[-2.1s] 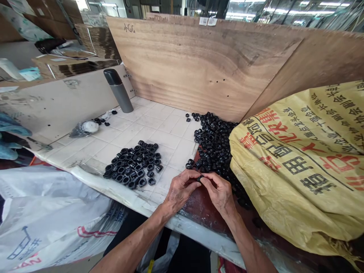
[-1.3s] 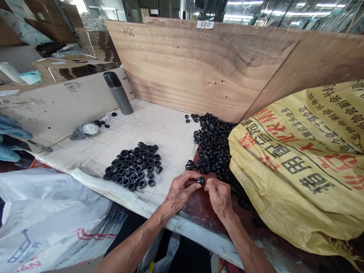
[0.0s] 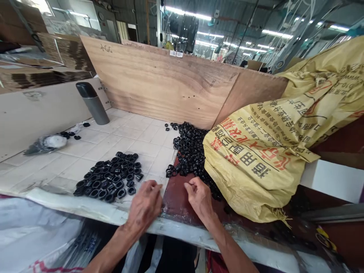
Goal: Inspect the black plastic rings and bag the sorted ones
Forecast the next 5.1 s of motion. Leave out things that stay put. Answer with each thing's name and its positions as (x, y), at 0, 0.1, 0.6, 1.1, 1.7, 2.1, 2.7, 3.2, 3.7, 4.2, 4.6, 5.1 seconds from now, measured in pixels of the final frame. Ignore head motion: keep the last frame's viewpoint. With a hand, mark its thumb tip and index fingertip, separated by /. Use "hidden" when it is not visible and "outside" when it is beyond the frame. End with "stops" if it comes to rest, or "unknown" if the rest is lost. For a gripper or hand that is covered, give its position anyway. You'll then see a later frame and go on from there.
black plastic ring: (159, 182) (155, 183) (140, 186) stops
black plastic ring: hidden hidden (174, 179) (174, 188) (177, 189) (177, 189) (181, 188) (181, 190) (182, 188) stops
left hand: (158, 192)/(164, 185) (148, 190)/(152, 181) (172, 183)/(175, 177) (175, 191)/(178, 183) (177, 194)/(181, 186) (179, 194)/(180, 184) (180, 193)/(184, 186) (182, 195)/(186, 188) (182, 194)/(184, 186) stops
right hand: (189, 185)/(190, 189) (201, 188)/(198, 184) (199, 188)/(196, 185) (185, 193)/(182, 190) (188, 190)/(191, 190) (185, 191)/(185, 184) (186, 191)/(185, 188) (186, 189)/(187, 197) (186, 191)/(190, 202) (192, 187)/(189, 196) (186, 190)/(188, 198) (186, 190)/(186, 192)

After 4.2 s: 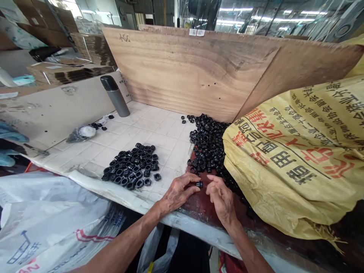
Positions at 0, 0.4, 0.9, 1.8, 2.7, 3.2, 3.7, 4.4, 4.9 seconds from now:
black plastic ring: (200, 184) (199, 183) (200, 184) (161, 178) stops
black plastic ring: hidden hidden hidden (195, 170) (204, 182) stops
left hand: (198, 188)/(201, 180) (198, 187)/(200, 179) (199, 188)/(200, 181) (199, 180)/(200, 181) (202, 185)/(205, 179) (203, 184)/(206, 179) (205, 184)/(206, 179) (203, 183)/(205, 178) (202, 182)/(205, 177)
right hand: (211, 185)/(207, 193) (204, 187)/(206, 196) (203, 187)/(203, 189) (209, 183)/(208, 177) (209, 184)/(205, 180) (210, 184)/(205, 180) (209, 183)/(206, 181) (207, 185)/(205, 181) (209, 184)/(209, 191)

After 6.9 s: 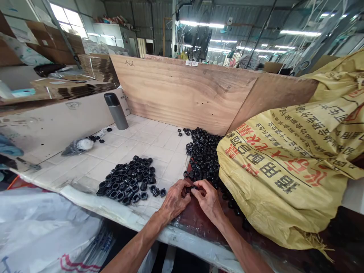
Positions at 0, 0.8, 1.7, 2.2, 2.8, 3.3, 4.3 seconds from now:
black plastic ring: (188, 190) (192, 188) (194, 186) (195, 188) (194, 185) (185, 184) (167, 183)
left hand: (186, 195)/(191, 188) (192, 192)/(193, 184) (193, 190)/(195, 186) (193, 189)/(194, 184) (192, 189)/(193, 183) (180, 196)/(183, 197) (198, 196)/(203, 192)
right hand: (195, 189)/(194, 187) (198, 187)/(195, 184) (197, 188)/(195, 186) (199, 185)/(198, 198) (196, 189)/(196, 189) (202, 186)/(207, 195) (204, 187)/(202, 185)

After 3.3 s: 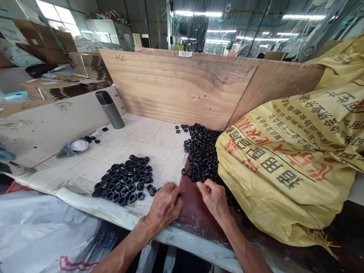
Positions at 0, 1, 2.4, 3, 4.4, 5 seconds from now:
black plastic ring: (182, 182) (164, 182) stops
black plastic ring: hidden (197, 190) (196, 182) stops
left hand: (178, 194)/(181, 196) (196, 194)/(201, 190) (196, 189)/(194, 179) (197, 188)/(197, 182) (195, 184)/(195, 178) (195, 184)/(197, 178)
right hand: (200, 184)/(205, 193) (203, 185)/(200, 182) (199, 185)/(199, 180) (198, 184)/(199, 184) (199, 184)/(200, 190) (198, 185)/(198, 182)

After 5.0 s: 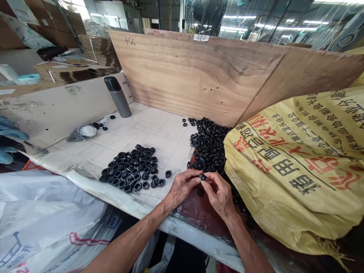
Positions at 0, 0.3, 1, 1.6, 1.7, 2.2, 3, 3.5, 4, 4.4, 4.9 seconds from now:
black plastic ring: (202, 177) (202, 176) (205, 178) hidden hidden hidden (170, 181) stops
black plastic ring: (200, 193) (200, 193) (200, 193) (203, 191) (203, 191) (202, 186) (201, 179) stops
left hand: (202, 179)/(204, 174) (202, 180)/(203, 174) (200, 183)/(207, 178) (190, 194)/(201, 190) (177, 183)/(181, 182) (189, 171)/(192, 170) (200, 184)/(199, 176) (200, 182)/(198, 174) (201, 182)/(198, 184) (201, 184)/(201, 177) (201, 184)/(201, 178)
right hand: (205, 181)/(205, 177) (205, 179)/(204, 180) (205, 179)/(205, 181) (202, 189)/(207, 195) (201, 194)/(204, 190) (204, 189)/(204, 188) (203, 183)/(203, 178) (205, 182)/(206, 178) (202, 183)/(203, 180) stops

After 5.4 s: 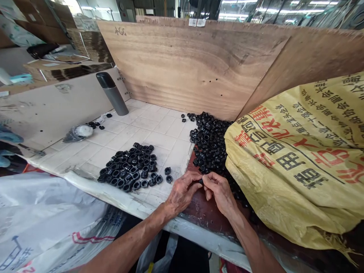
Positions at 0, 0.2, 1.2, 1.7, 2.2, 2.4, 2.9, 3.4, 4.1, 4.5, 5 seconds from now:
left hand: (201, 184)/(205, 179) (202, 181)/(201, 177) (202, 181)/(201, 177) (201, 182)/(202, 177) (199, 179)/(199, 175) (198, 179)/(198, 174) (199, 179)/(199, 175) (199, 180)/(198, 176) (192, 188)/(201, 182) (179, 174)/(185, 172) (193, 175)/(195, 176)
right hand: (203, 175)/(206, 185) (202, 178)/(203, 181) (202, 178)/(202, 173) (206, 176)/(206, 189) (202, 178)/(201, 181) (204, 177)/(203, 186) (202, 178)/(201, 177) (201, 179)/(200, 178) (202, 179)/(203, 187) (211, 177)/(207, 170) (209, 177)/(207, 178)

